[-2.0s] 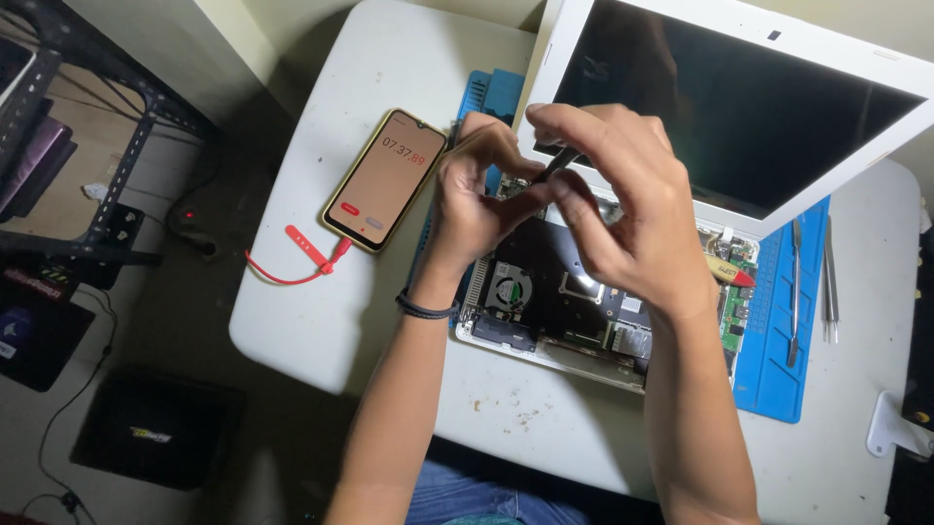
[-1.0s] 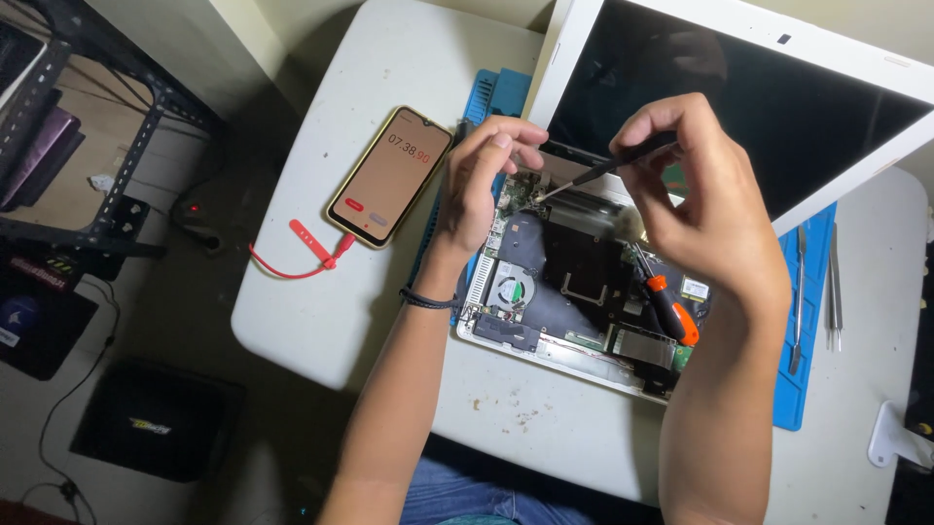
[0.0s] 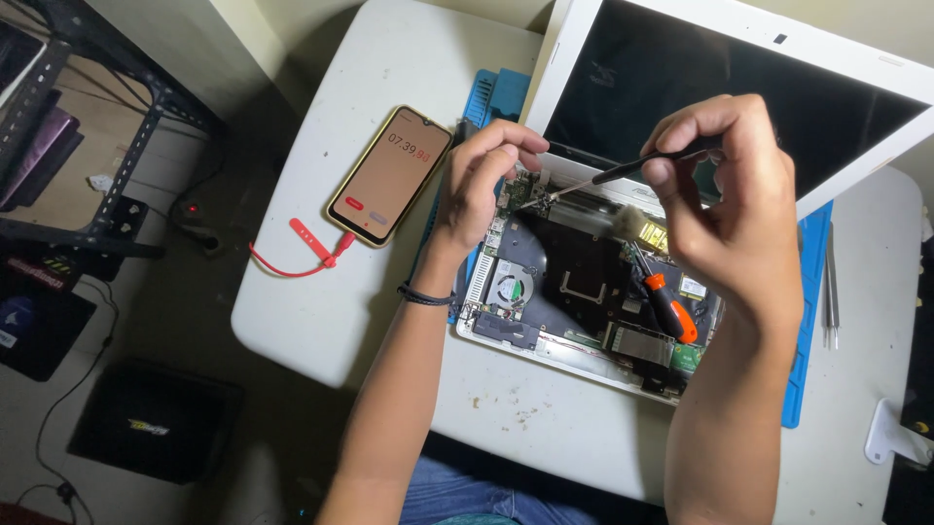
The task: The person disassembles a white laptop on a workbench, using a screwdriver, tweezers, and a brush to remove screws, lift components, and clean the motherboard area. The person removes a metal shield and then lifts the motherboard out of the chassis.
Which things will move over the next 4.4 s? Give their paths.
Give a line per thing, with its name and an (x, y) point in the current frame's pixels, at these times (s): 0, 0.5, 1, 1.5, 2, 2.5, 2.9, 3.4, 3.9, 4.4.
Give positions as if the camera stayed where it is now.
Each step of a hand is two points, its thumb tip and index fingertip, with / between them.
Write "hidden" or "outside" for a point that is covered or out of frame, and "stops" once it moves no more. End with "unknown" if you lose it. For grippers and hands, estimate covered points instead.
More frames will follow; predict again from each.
black precision screwdriver with blue cap: (625, 171) (608, 171) (753, 162) (744, 167) (695, 177) (595, 198) (583, 202) (574, 208) (529, 217) (549, 182)
left hand: (511, 151)/(543, 153) (516, 156)/(546, 154) (566, 206)/(574, 205) (603, 205)/(599, 205) (608, 216)/(601, 205) (535, 164)/(564, 173) (540, 169)/(566, 176) (539, 170)/(566, 177) (531, 165)/(559, 181) (533, 194)/(521, 220)
right hand: (657, 156)/(678, 152) (633, 164)/(643, 159) (789, 138)/(839, 135) (769, 139)/(803, 136) (714, 149)/(741, 147) (614, 182)/(627, 173) (599, 189)/(613, 181) (590, 199)/(597, 187) (550, 225)/(552, 214) (530, 194)/(558, 154)

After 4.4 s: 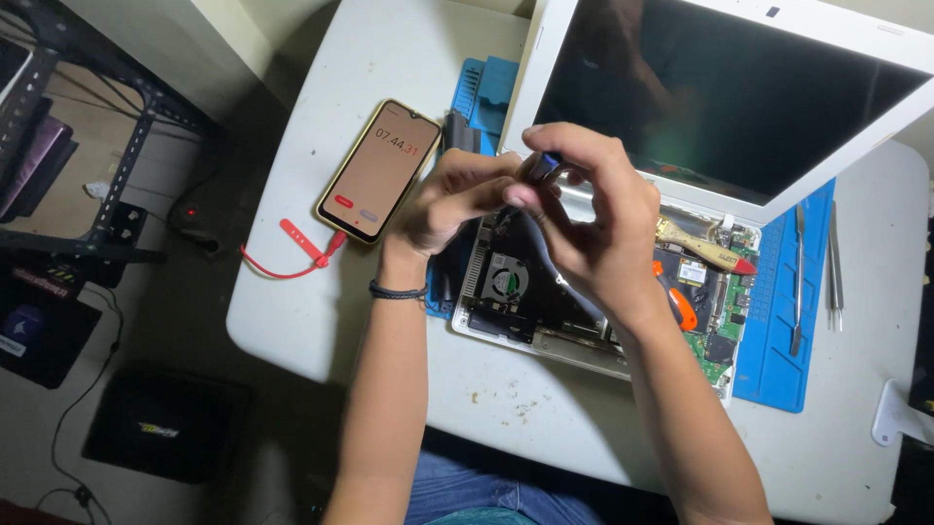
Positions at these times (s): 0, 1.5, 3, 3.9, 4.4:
black precision screwdriver with blue cap: (533, 174) (563, 164) (606, 211) (716, 210) (701, 216)
left hand: (517, 187)/(508, 213) (539, 207)/(539, 184) (534, 166)/(536, 181) (595, 185)/(589, 180) (610, 230)/(615, 209)
right hand: (513, 186)/(539, 144) (535, 169)/(545, 139) (630, 200)/(638, 198) (763, 202)/(792, 211) (732, 210)/(770, 206)

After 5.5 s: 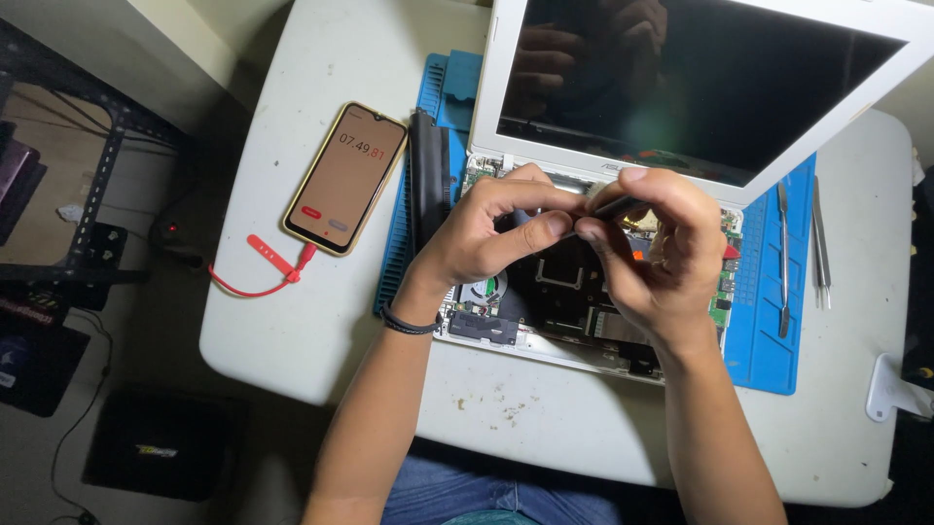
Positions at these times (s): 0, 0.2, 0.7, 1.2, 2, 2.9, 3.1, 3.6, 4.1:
black precision screwdriver with blue cap: (601, 213) (557, 205) (520, 224) (544, 202) (566, 183) (568, 206) (622, 196) (742, 184) (696, 194)
left hand: (562, 224)/(588, 208) (542, 229)/(554, 218) (537, 246)/(498, 242) (526, 217)/(531, 220) (543, 205)/(556, 206) (541, 198)/(550, 185) (533, 196)/(548, 190) (580, 219)/(583, 218) (598, 230)/(600, 209)
right hand: (585, 218)/(631, 184) (553, 207)/(568, 175) (568, 234)/(535, 232) (557, 185)/(541, 176) (571, 186)/(560, 147) (579, 180)/(607, 138) (645, 168)/(696, 145) (794, 161)/(857, 153) (727, 169)/(789, 164)

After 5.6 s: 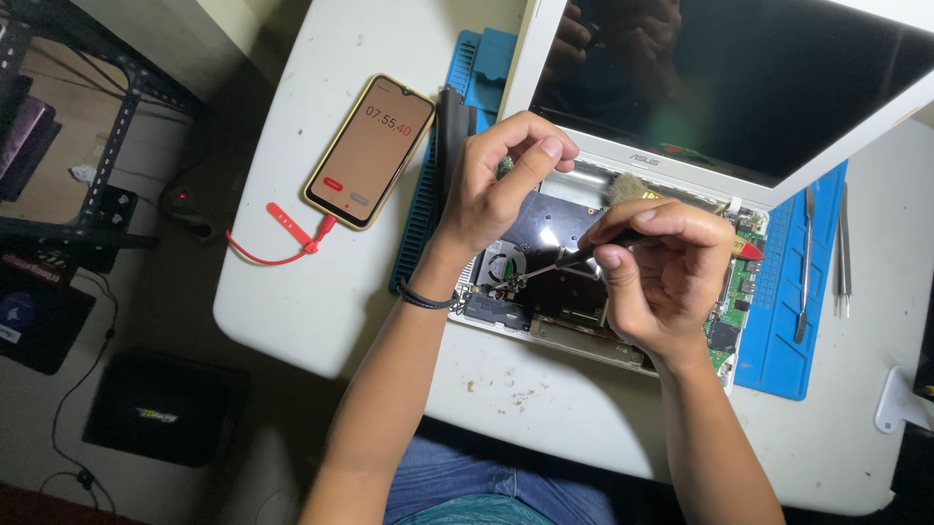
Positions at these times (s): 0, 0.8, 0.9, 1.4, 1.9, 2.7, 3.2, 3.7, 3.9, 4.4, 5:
black precision screwdriver with blue cap: (581, 257) (581, 258) (581, 258) (537, 244) (486, 266) (508, 252) (510, 245) hidden hidden hidden (504, 250)
left hand: (555, 143)/(571, 160) (552, 142)/(571, 160) (553, 142)/(571, 162) (549, 133)/(569, 151) (504, 106)/(536, 131) (502, 144)/(511, 177) (510, 260)/(524, 254) (512, 290)/(497, 275) (511, 299)/(491, 282) (514, 288)/(498, 269) (519, 283)/(485, 254)
right hand: (608, 245)/(650, 232) (607, 249)/(646, 238) (607, 250)/(646, 239) (530, 247)/(519, 202) (472, 279)/(463, 244) (522, 236)/(512, 241) (512, 227)/(510, 232) (502, 244)/(499, 266) (502, 265)/(492, 277) (500, 280)/(504, 289) (509, 258)/(478, 246)

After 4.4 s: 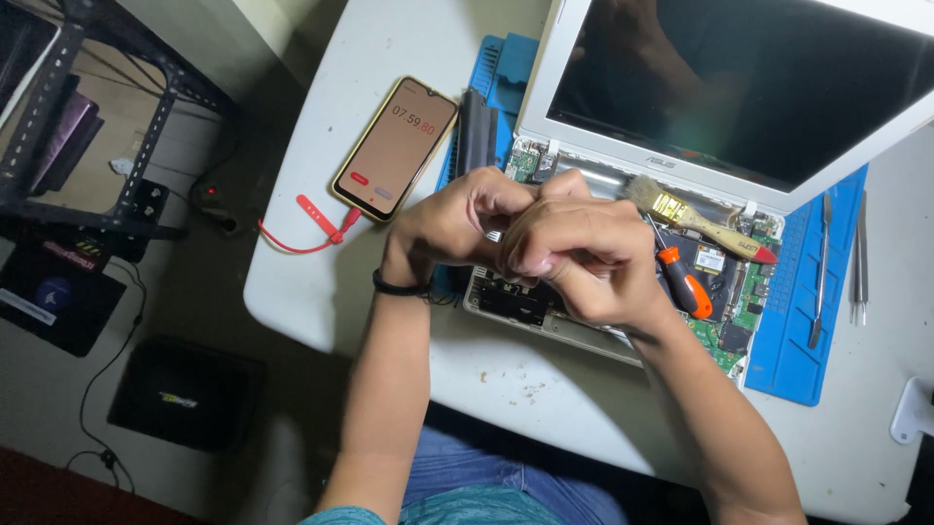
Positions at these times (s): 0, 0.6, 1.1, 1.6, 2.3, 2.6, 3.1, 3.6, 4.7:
black precision screwdriver with blue cap: hidden (526, 237) (530, 224) (552, 203) (556, 196) (562, 183) (560, 189) (553, 201) (743, 173)
left hand: (533, 278)/(518, 259) (538, 271)/(506, 243) (529, 257)/(553, 225) (539, 231)/(528, 224) (546, 227)/(548, 210) (553, 210)/(562, 197) (559, 224)/(532, 204) (529, 217)/(523, 204) (591, 226)/(594, 213)
right hand: (522, 262)/(525, 273) (532, 240)/(502, 230) (536, 227)/(522, 208) (548, 219)/(531, 183) (560, 186)/(552, 149) (576, 167)/(565, 110) (557, 208)/(544, 152) (561, 194)/(543, 150) (798, 159)/(832, 140)

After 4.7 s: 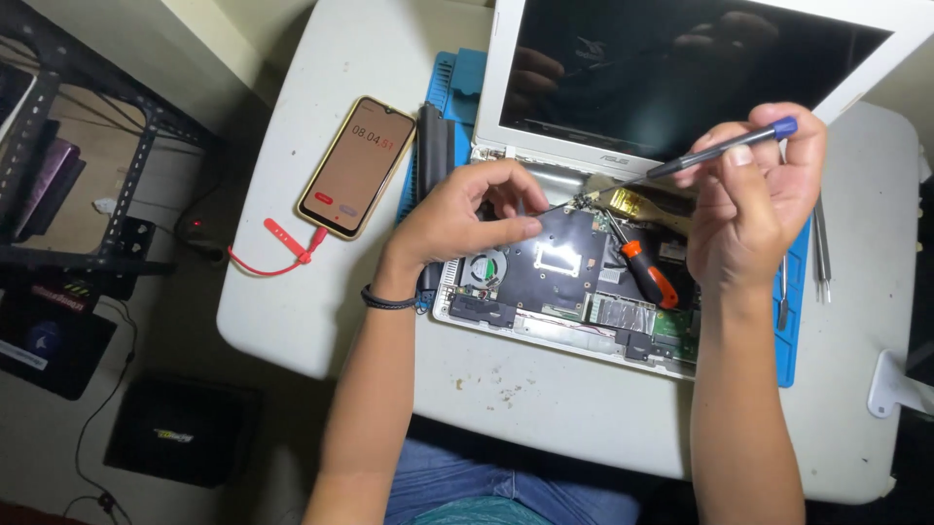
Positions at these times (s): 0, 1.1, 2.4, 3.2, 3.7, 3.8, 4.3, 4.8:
black precision screwdriver with blue cap: (680, 163) (642, 196) (596, 212) stops
laptop cooling fan: (484, 269) (484, 269) (484, 269) (513, 257) (503, 270) stops
left hand: (542, 226)/(545, 213) (557, 196)/(564, 177) (471, 156)/(504, 152) (482, 253)/(493, 249) (470, 257)/(479, 255) (473, 267)/(477, 261) (466, 284)/(477, 260) (467, 279)/(458, 273)
right hand: (729, 145)/(759, 125) (676, 202)/(697, 191) (488, 257)/(468, 252) (507, 271)/(532, 235) (493, 298)/(521, 290) (493, 299)/(522, 293) (490, 296)/(517, 290) (496, 289)/(504, 280)

